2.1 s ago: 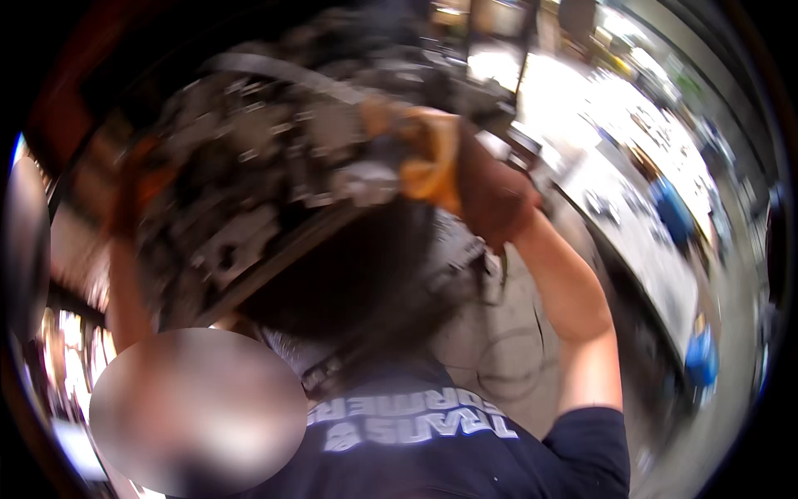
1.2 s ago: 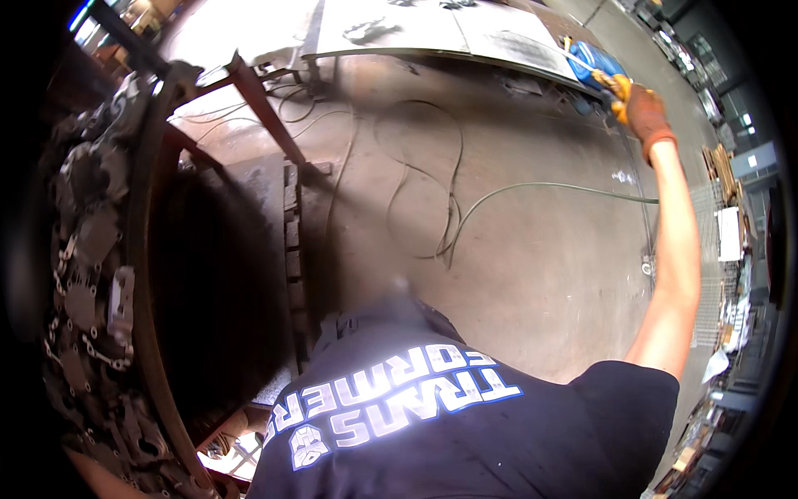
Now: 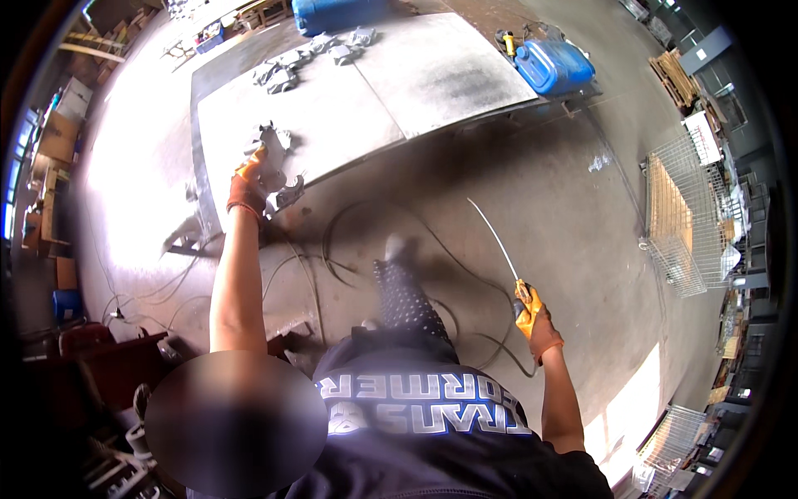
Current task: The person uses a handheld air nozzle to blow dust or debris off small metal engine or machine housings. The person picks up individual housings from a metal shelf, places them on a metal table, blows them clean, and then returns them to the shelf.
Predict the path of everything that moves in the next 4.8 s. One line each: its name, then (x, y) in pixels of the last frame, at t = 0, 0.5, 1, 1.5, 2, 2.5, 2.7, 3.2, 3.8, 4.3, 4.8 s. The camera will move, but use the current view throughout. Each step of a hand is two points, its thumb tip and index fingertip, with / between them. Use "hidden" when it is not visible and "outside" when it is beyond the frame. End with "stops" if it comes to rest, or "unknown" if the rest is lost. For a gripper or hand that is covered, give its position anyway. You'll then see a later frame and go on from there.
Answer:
air blow gun with long nozzle: (520, 287) (489, 225) (474, 181) (454, 109) (439, 112) (430, 100) (430, 104) (442, 118) (435, 116) (412, 115) (404, 125)
cast aluminium housing: (271, 147) (301, 97) (382, 90) (414, 105) stops
cast aluminium housing: (286, 193) (318, 119) (361, 112) (371, 111) stops
left hand: (272, 168)/(270, 157) (300, 100)/(306, 103) (398, 98)/(392, 109) (404, 128)/(401, 130) (258, 238)/(262, 245) (264, 276)/(265, 276) (262, 254)/(264, 254) (260, 250)/(262, 250) (268, 227)/(268, 229) (264, 253)/(264, 254) (272, 260)/(272, 261)
right hand: (533, 301)/(525, 293) (490, 240)/(494, 229) (470, 181)/(477, 189) (455, 122)/(461, 108) (438, 119)/(450, 121) (424, 112)/(434, 112) (423, 110)/(431, 115) (439, 123)/(452, 127) (433, 126)/(444, 126) (412, 128)/(421, 126) (409, 131)/(419, 126)

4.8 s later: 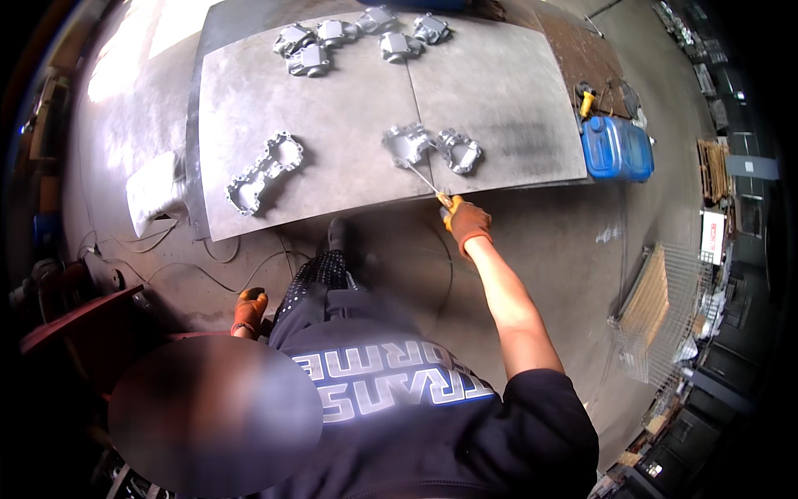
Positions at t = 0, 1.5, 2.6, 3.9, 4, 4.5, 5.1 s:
air blow gun with long nozzle: (441, 197) (291, 146) (280, 186) (381, 195) (385, 198) (391, 182) (401, 183)
cast aluminium housing: (283, 152) (283, 152) (283, 152) (288, 152) (288, 154) (289, 146) (285, 131)
cast aluminium housing: (248, 192) (248, 192) (248, 192) (247, 199) (246, 200) (265, 192) (292, 178)
left hand: (262, 295)/(262, 291) (281, 334)/(280, 332) (298, 336)/(296, 333) (273, 174)/(274, 161) (272, 176)/(274, 163) (274, 170)/(272, 163) (269, 174)/(264, 154)
right hand: (445, 210)/(457, 204) (313, 154)/(314, 137) (298, 195)/(303, 191) (388, 193)/(389, 202) (382, 206)/(391, 208) (393, 199)/(389, 185) (399, 199)/(398, 187)

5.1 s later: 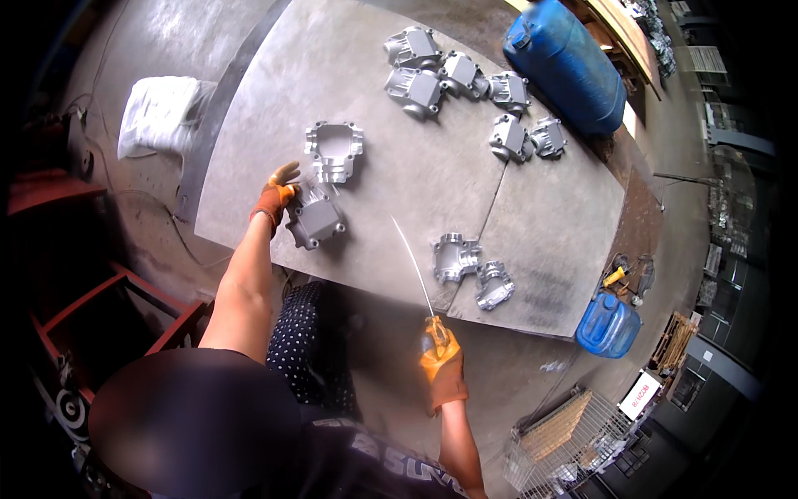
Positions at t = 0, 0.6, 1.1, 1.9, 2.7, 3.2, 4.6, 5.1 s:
air blow gun with long nozzle: (435, 324) (424, 323) (387, 295) (389, 344) (477, 375) (483, 371) (475, 381) (460, 351)
cast aluminium housing: (493, 286) (493, 286) (493, 286) (493, 286) (493, 286) (485, 281) (529, 306) (454, 258)
cast aluminium housing: (455, 257) (455, 257) (455, 257) (455, 257) (451, 251) (422, 264) (480, 243) (378, 249)
cast aluminium housing: (334, 150) (332, 143) (277, 148) (269, 125) (336, 35) stops
cast aluminium housing: (315, 218) (300, 210) (300, 210) (305, 179) (357, 83) stops
left hand: (290, 192)/(297, 163) (345, 160)/(348, 139) (276, 171)/(269, 158) (287, 197)/(275, 149) (420, 254)/(433, 244) (403, 277)/(400, 271) (469, 235)/(478, 222) (349, 243)/(360, 237)
right hand: (425, 341)/(430, 325) (418, 345)/(421, 325) (381, 309)/(389, 297) (389, 366)/(397, 349) (465, 385)/(470, 378) (477, 379)/(475, 378) (472, 386)/(467, 378) (449, 360)/(455, 350)

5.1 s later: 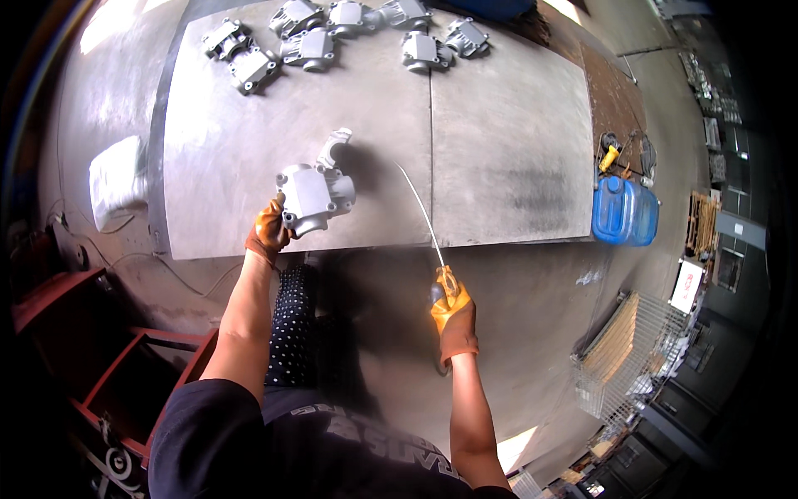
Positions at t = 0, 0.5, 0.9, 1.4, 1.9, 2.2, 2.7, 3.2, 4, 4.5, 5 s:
air blow gun with long nozzle: (445, 274) (446, 275) (410, 282) (375, 250) (427, 279) (446, 241) (316, 315) (312, 386) (277, 444) outside outside
cast aluminium housing: (334, 151) (318, 184) (286, 168) (286, 168) (339, 79) (398, 47) stops
cast aluminium housing: (312, 197) (334, 229) (285, 216) (276, 201) (346, 120) (412, 94) stops
left hand: (292, 205)/(302, 197) (329, 236)/(337, 222) (284, 234)/(279, 221) (266, 206)/(250, 197) (340, 132)/(312, 113) (326, 167)/(308, 149) (262, 389)/(255, 382) (261, 465)/(259, 466) unknown
right hand: (436, 289)/(441, 276) (436, 289)/(440, 278) (413, 304)/(426, 283) (380, 271)/(380, 264) (417, 296)/(423, 280) (434, 256)/(438, 242) (337, 330)/(313, 312) (325, 392)/(302, 383) (279, 446)/(265, 436) outside outside

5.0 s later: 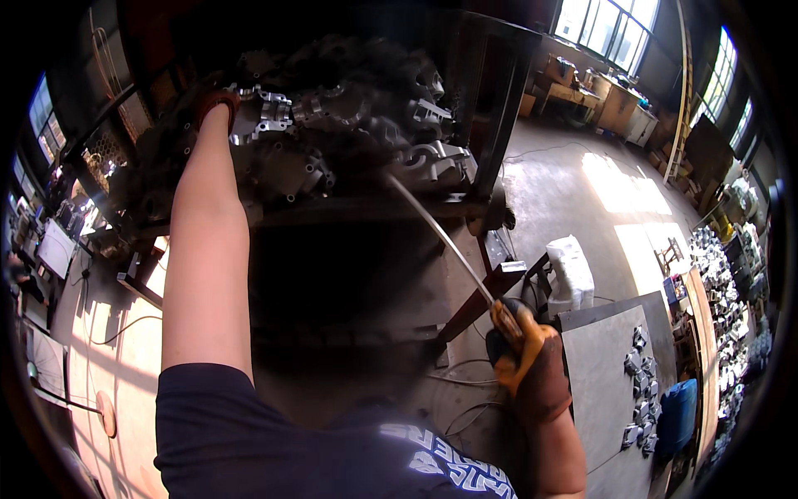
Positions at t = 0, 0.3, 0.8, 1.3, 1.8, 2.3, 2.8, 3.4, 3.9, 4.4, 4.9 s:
air blow gun with long nozzle: (500, 314) (470, 179) (455, 153) (414, 171) (525, 258) (618, 484) hidden outside (588, 495) (615, 469) (612, 465)
cast aluminium housing: (259, 115) (265, 136) (292, 125) (272, 145) (284, 105) (447, 130) (639, 385) (613, 429) (600, 419) stops
cast aluminium housing: (327, 110) (316, 119) (343, 112) (311, 126) (345, 115) (500, 282) (609, 440) (620, 451) (620, 437) stops
left hand: (236, 95)/(231, 93) (264, 111)/(264, 108) (280, 118)/(276, 113) (270, 128)/(267, 123) (263, 90)/(260, 84) (403, 94)/(413, 102) (624, 303)/(629, 302) (605, 418)/(607, 408) (587, 409)/(588, 397) (578, 398)/(577, 386) (447, 386)/(444, 375)
right hand: (499, 347)/(503, 310) (476, 223)/(484, 186) (454, 178)/(463, 151) (423, 204)/(431, 178) (520, 291)/(538, 262) outside/(622, 495) unknown

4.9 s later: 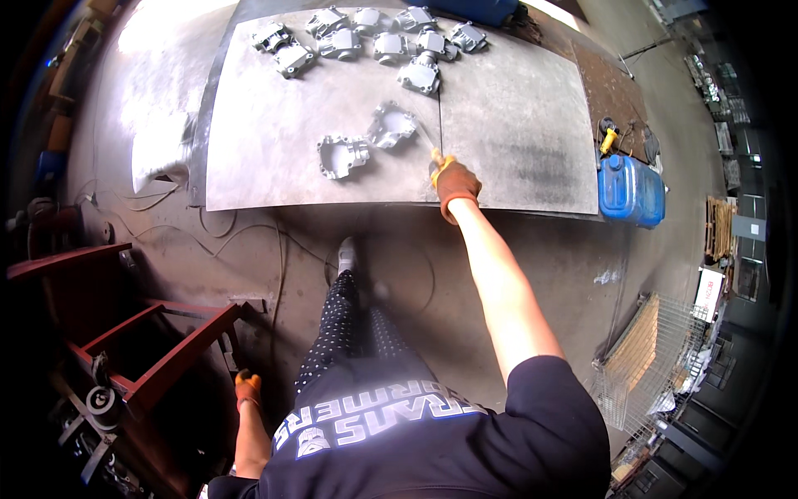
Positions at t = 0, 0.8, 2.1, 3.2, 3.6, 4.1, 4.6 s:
air blow gun with long nozzle: (436, 157) (433, 166) (418, 172) (407, 186) (429, 192) (460, 252) (464, 250)
cast aluminium housing: (393, 125) (393, 125) (393, 125) (393, 125) (393, 125) (394, 124) (375, 102)
left hand: (255, 377)/(249, 371) (263, 365)/(256, 357) (269, 359)/(261, 351) (273, 363)/(266, 353) (290, 271)/(284, 250) (383, 164)/(384, 129) (371, 121)/(370, 117)
right hand: (436, 174)/(445, 173) (437, 173)/(449, 170) (415, 190)/(427, 187) (407, 190)/(419, 190) (433, 194)/(442, 193) (455, 266)/(462, 257) (455, 257)/(459, 251)

